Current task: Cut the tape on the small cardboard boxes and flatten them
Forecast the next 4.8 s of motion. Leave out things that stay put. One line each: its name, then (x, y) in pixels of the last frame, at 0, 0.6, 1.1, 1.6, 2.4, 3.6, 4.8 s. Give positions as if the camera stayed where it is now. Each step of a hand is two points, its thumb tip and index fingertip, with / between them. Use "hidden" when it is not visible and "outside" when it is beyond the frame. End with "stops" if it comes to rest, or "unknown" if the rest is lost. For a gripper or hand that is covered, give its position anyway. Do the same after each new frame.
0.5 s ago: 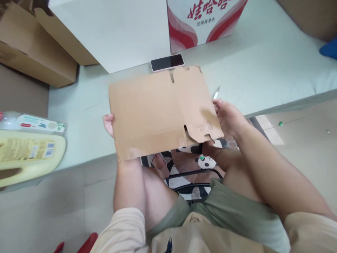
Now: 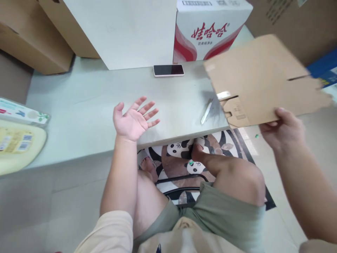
flattened brown cardboard box: (263, 81) (235, 48) (235, 48) (235, 48) (235, 48) (235, 48) hidden
white utility knife: (207, 112) (207, 112) (199, 114) (127, 87) outside (205, 95) (247, 118)
small brown cardboard box: (71, 30) (71, 30) (71, 30) (71, 30) (31, 21) (168, 99) (190, 121)
left hand: (121, 99)/(144, 98) (124, 97)/(144, 95) (96, 102)/(120, 97) (63, 117)/(76, 108) (41, 123)/(53, 116) (128, 95)/(145, 96) (154, 109)/(151, 105)
right hand: (270, 115)/(280, 116) (243, 78)/(240, 82) (201, 115)/(201, 107) (143, 96)/(143, 93) (14, 35)/(11, 36) (196, 102)/(189, 100) (220, 113)/(207, 115)

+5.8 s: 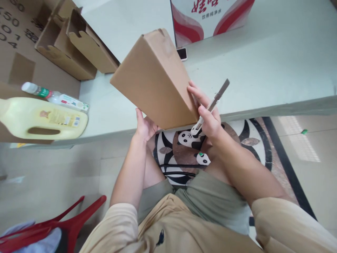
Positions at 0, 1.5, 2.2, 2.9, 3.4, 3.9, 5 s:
white utility knife: hidden (193, 106) (226, 88) (221, 110) (186, 122) (172, 123) (224, 97)
small brown cardboard box: (157, 81) (179, 99) (182, 100) (181, 99) (181, 98) (180, 98) (171, 100)
left hand: (135, 105)/(162, 110) (174, 90)/(180, 69) (178, 91)/(180, 71) (177, 90)/(181, 68) (176, 88)/(172, 54) (177, 90)/(179, 67) (165, 91)/(150, 76)
right hand: (200, 109)/(184, 90) (198, 108)/(191, 105) (232, 84)/(219, 86) (206, 108)/(200, 101) (191, 110)/(190, 110) (187, 111)/(184, 110) (212, 90)/(212, 86)

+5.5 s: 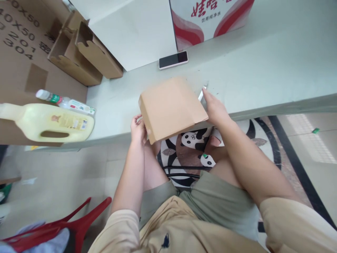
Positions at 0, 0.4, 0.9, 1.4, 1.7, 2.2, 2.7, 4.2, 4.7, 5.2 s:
small brown cardboard box: (172, 109) (172, 110) (158, 105) (160, 105) (157, 106) (165, 123) (135, 100) outside outside outside
left hand: (148, 117)/(142, 117) (147, 132)/(144, 125) (137, 126)/(131, 119) (147, 125)/(144, 120) (146, 127)/(142, 124) (141, 131)/(134, 126) (126, 130)/(126, 123) (142, 121)/(152, 121) (141, 116)/(151, 117) (147, 116)/(156, 116)

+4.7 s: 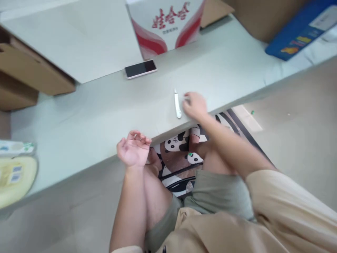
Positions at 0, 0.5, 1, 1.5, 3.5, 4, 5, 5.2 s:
white utility knife: (177, 104) (177, 104) (177, 106) (172, 103) (204, 92) (207, 90) (203, 101) (216, 98)
small brown cardboard box with two tape strips: (37, 70) (37, 70) (37, 70) (37, 70) (158, 94) (164, 108) (158, 91) (179, 97)
left hand: (124, 137)/(136, 134) (132, 136)/(142, 132) (132, 140)/(140, 137) (100, 106)/(106, 110) (127, 62)/(128, 67) (153, 97)/(134, 76) (142, 107)/(148, 120) (161, 120)/(161, 129)
right hand: (185, 101)/(185, 98) (181, 111)/(180, 101) (176, 108)/(169, 101) (180, 107)/(175, 104) (194, 97)/(196, 92) (198, 98)/(199, 90) (197, 106)/(185, 94) (203, 106)/(195, 101)

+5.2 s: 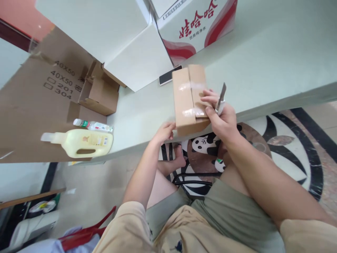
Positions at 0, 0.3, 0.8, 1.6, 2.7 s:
white utility knife: (220, 100) (213, 102) (237, 86) (250, 93) (247, 109)
small brown cardboard box with two tape strips: (191, 98) (184, 101) (195, 103) stops
left hand: (176, 119)/(176, 127) (164, 90)/(166, 85) (195, 82)/(194, 77) (197, 80)/(195, 74) (201, 80)/(202, 71)
right hand: (203, 108)/(197, 104) (200, 108)/(195, 107) (237, 85)/(225, 88) (254, 89)/(233, 74) (222, 99)/(210, 107)

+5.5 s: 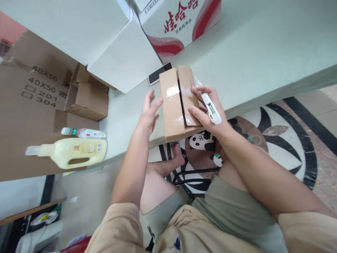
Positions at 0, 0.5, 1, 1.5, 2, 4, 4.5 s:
white utility knife: (210, 105) (186, 118) (184, 111) (176, 107) (168, 106) stops
small brown cardboard box with two tape strips: (180, 102) (164, 108) (161, 110) (151, 115) (154, 116) (148, 140) (170, 157)
left hand: (161, 97)/(156, 88) (158, 113)/(168, 107) (168, 140)/(161, 121) (141, 140)/(131, 133) (143, 145)/(142, 139) unknown
right hand: (188, 111)/(194, 92) (179, 120)/(182, 101) (174, 114)/(175, 104) (185, 119)/(179, 111) (167, 130)/(166, 119) (179, 104)/(178, 111) (171, 116)/(176, 120)

